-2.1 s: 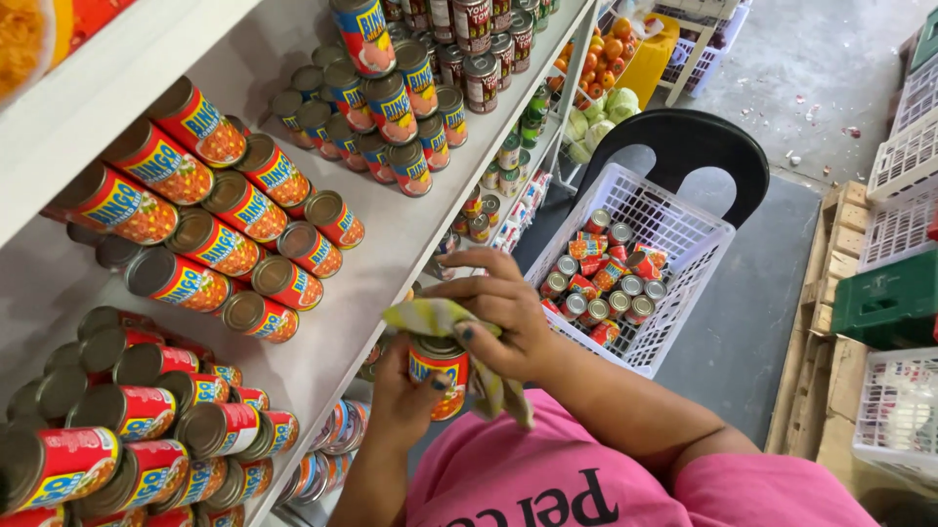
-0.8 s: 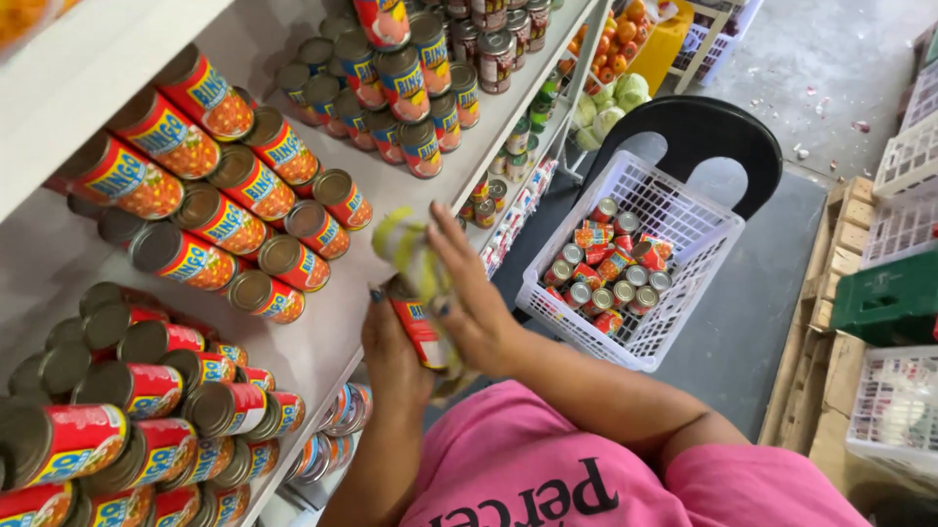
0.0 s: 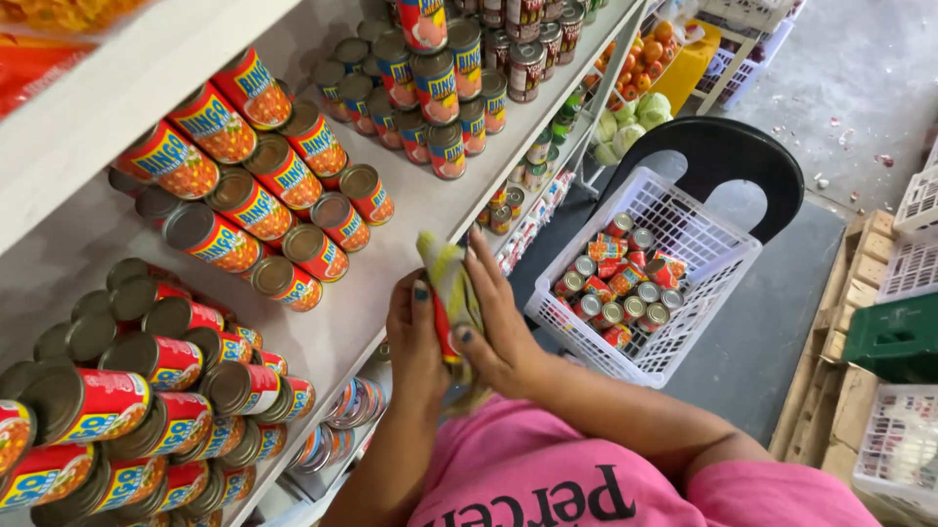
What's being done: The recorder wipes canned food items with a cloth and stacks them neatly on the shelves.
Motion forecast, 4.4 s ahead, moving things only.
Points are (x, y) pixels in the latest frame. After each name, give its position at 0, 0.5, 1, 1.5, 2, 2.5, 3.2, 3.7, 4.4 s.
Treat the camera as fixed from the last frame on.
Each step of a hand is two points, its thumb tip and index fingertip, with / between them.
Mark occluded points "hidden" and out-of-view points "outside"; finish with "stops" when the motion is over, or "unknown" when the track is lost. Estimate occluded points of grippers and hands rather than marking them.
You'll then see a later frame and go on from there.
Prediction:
yellow-grey striped cloth: (457, 300) (454, 295) (469, 299) (443, 327) (415, 348) (419, 362) (412, 357) (407, 366) (374, 340)
red Bingo beans can: (441, 325) (441, 320) (440, 321) (411, 322) (379, 311) (386, 324) (387, 316) (385, 324) (369, 308)
left hand: (419, 285)/(429, 271) (427, 290)/(431, 277) (401, 303)/(428, 282) (387, 296)/(403, 287) (380, 298)/(392, 292) (353, 289)/(376, 283) (349, 285)/(380, 276) (346, 292)/(372, 282) (376, 299)/(381, 282)
right hand: (456, 329)/(465, 251) (463, 308)/(464, 232) (478, 289)/(469, 226) (457, 325)/(443, 259) (426, 360)/(419, 291) (418, 318)/(403, 269) (411, 311)/(388, 264) (397, 313)/(380, 257) (375, 351)/(358, 272)

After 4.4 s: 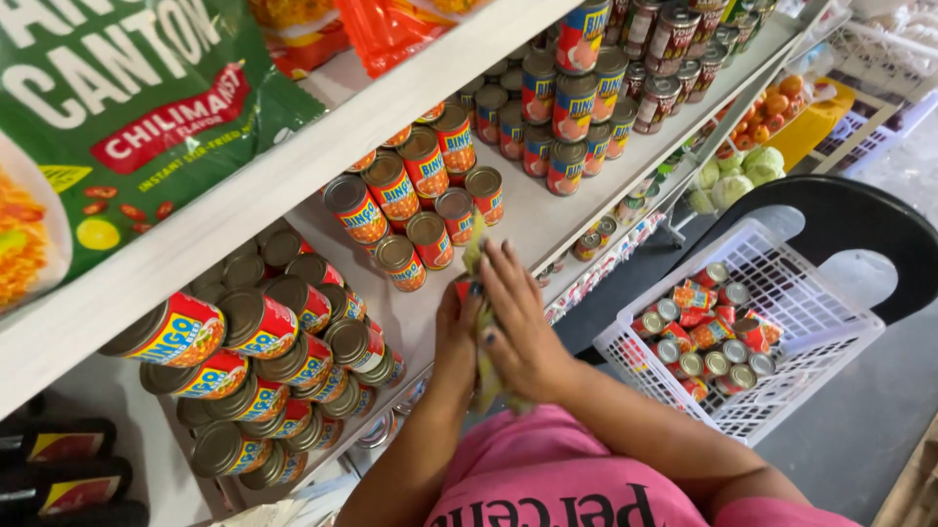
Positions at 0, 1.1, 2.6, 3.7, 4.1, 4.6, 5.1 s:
yellow-grey striped cloth: (484, 322) (539, 336) (459, 327) (749, 323) (721, 303) (690, 309) (691, 292)
red Bingo beans can: (465, 297) (498, 293) (419, 289) hidden hidden hidden (418, 290)
left hand: (474, 290)/(478, 276) (463, 260)/(506, 264) (441, 300)/(395, 283) (668, 377)/(661, 364) (640, 380)/(633, 364) (656, 383)/(647, 371) (660, 374)/(650, 350)
right hand: (483, 332)/(480, 257) (530, 309)/(534, 286) (449, 313)/(450, 295) (721, 346)/(736, 322) (684, 304)/(706, 300) (670, 313)/(691, 304) (683, 305)/(695, 288)

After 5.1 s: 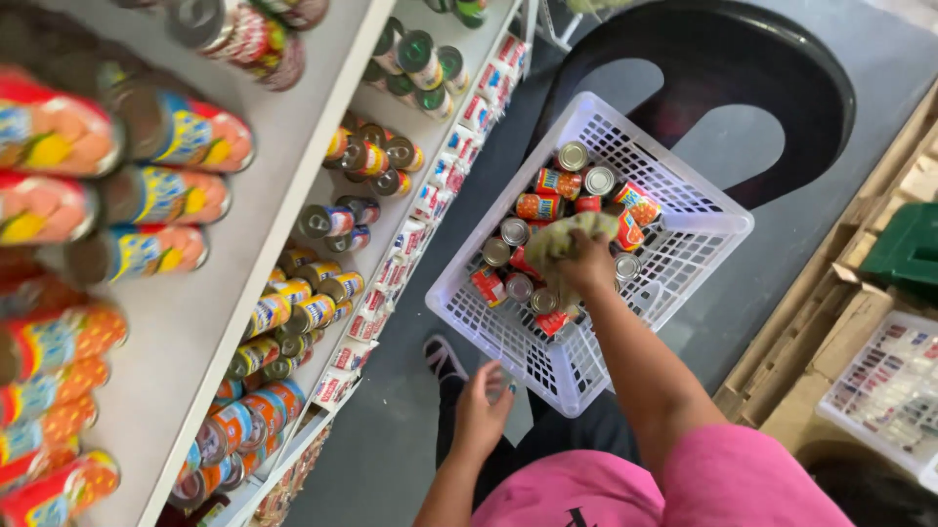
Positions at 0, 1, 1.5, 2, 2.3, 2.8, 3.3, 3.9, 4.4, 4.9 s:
yellow-grey striped cloth: (564, 242) outside outside outside (291, 508) outside outside outside outside outside
red Bingo beans can with silver lid: (554, 261) outside outside outside outside outside outside outside outside outside
left hand: (510, 396)/(499, 364) outside outside outside outside outside outside outside outside outside
right hand: (554, 266)/(571, 231) outside outside outside outside outside outside outside outside outside

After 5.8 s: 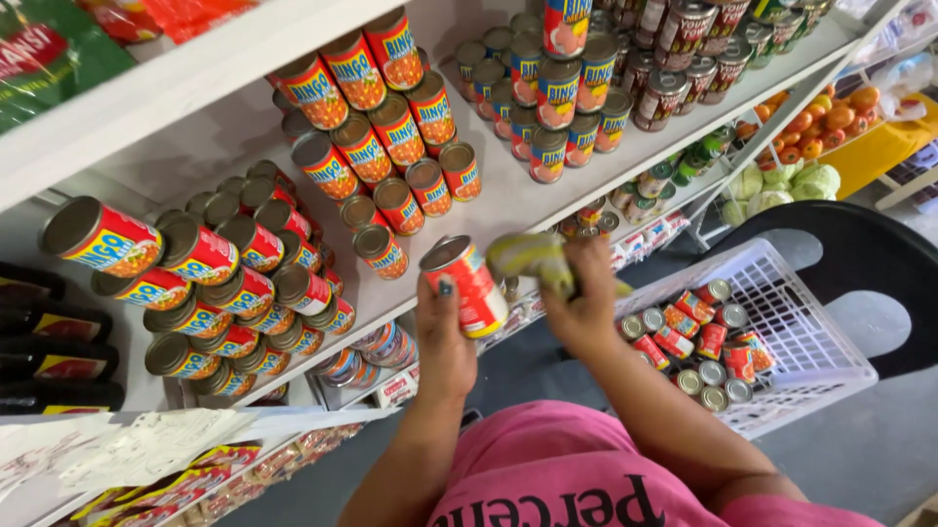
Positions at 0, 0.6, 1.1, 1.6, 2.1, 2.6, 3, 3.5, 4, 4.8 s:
yellow-grey striped cloth: (535, 261) (487, 292) (489, 299) (479, 309) (502, 284) (508, 277) (522, 280) (490, 312) (496, 319) (448, 277)
red Bingo beans can with silver lid: (465, 287) (454, 283) (462, 292) (449, 281) (480, 286) (483, 300) (489, 299) (447, 291) (430, 283) (397, 223)
left hand: (444, 280)/(438, 249) (454, 295)/(448, 263) (447, 288)/(445, 254) (456, 277)/(462, 252) (449, 276)/(481, 262) (464, 291)/(477, 260) (501, 283)/(486, 266) (420, 270)/(457, 269) (462, 299)/(414, 259) (395, 286)/(373, 258)
right hand: (540, 278)/(552, 256) (490, 319)/(498, 261) (499, 296)/(486, 244) (473, 328)/(487, 258) (515, 276)/(509, 229) (504, 306)/(512, 250) (520, 287)/(522, 238) (505, 341)/(477, 326) (501, 308)/(506, 321) (416, 249)/(420, 193)

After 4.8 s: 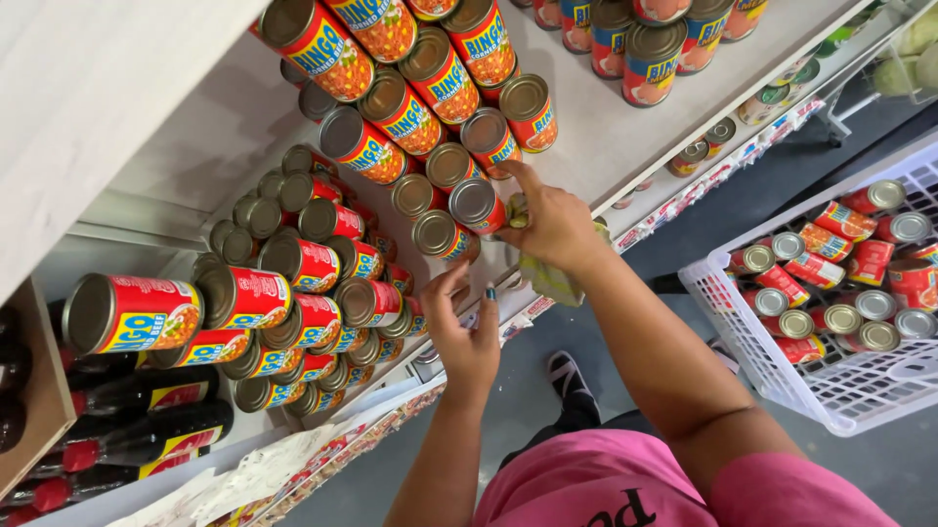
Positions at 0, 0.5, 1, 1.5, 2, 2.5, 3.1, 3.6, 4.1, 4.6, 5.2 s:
yellow-grey striped cloth: (545, 266) (531, 275) (531, 267) (528, 275) (573, 253) (833, 348) (812, 283) (858, 277) outside (787, 386) (710, 328)
red Bingo beans can: (444, 237) (426, 250) (438, 252) (446, 246) (460, 248) stops
red Bingo beans can with silver lid: (479, 208) (474, 243) (482, 217) (481, 215) (495, 217) stops
red Bingo beans can: hidden hidden hidden hidden hidden hidden hidden (835, 282) (870, 314) (672, 357) (540, 340)
left hand: (490, 290)/(462, 261) (500, 291)/(454, 258) (471, 276)/(412, 261) (468, 263)/(425, 247) (519, 302)/(452, 274) (722, 395)/(739, 361) (818, 360)/(817, 329) (821, 338)/(826, 267) (853, 353)/(831, 297) (708, 391)/(692, 330) (561, 365)/(547, 337)
right hand: (504, 236)/(503, 168) (509, 272)/(515, 214) (492, 249)/(498, 200) (494, 247)/(499, 199) (544, 256)/(573, 208) (833, 336)/(864, 313) (811, 278)/(809, 268) (853, 305)/(866, 259) outside (804, 436)/(759, 350) (728, 388)/(725, 289)

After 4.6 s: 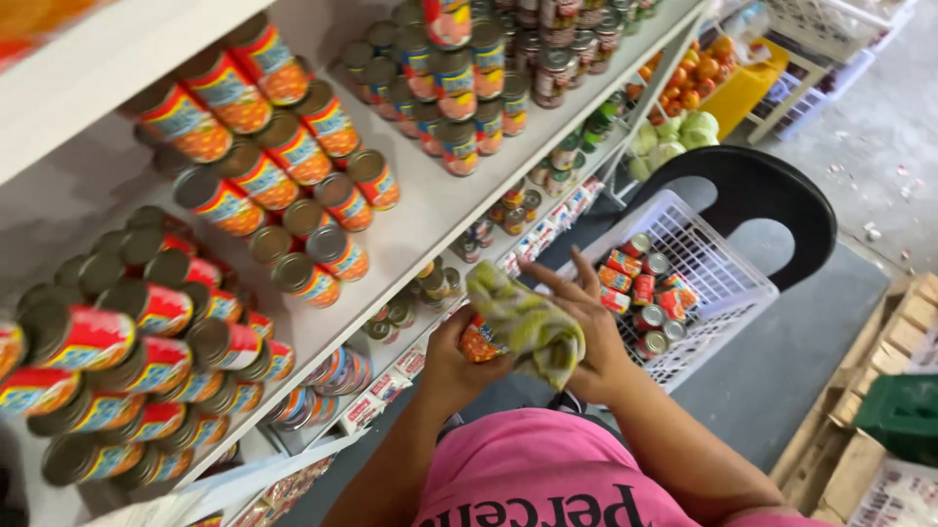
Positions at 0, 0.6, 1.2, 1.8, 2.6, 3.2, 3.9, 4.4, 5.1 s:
yellow-grey striped cloth: (528, 322) (483, 295) (346, 360) (361, 341) (361, 342) (383, 327) (390, 331) (373, 358) (363, 329)
red Bingo beans can: (482, 338) (376, 344) (324, 299) (351, 295) (336, 288) (349, 301) (356, 294) (362, 304) (335, 325)
left hand: (512, 361)/(495, 314) (395, 364)/(384, 342) (332, 329)/(310, 294) (348, 310)/(366, 304) (330, 308)/(349, 293) (337, 317)/(359, 302) (355, 314)/(367, 295) (401, 300)/(367, 264) (338, 331)/(352, 303)
right hand: (537, 353)/(513, 303) (497, 336)/(491, 265) (361, 416)/(355, 349) (361, 406)/(349, 346) (363, 409)/(335, 365) (388, 383)/(367, 339) (383, 399)/(366, 352) (366, 420)/(369, 336) (366, 354)/(369, 293)

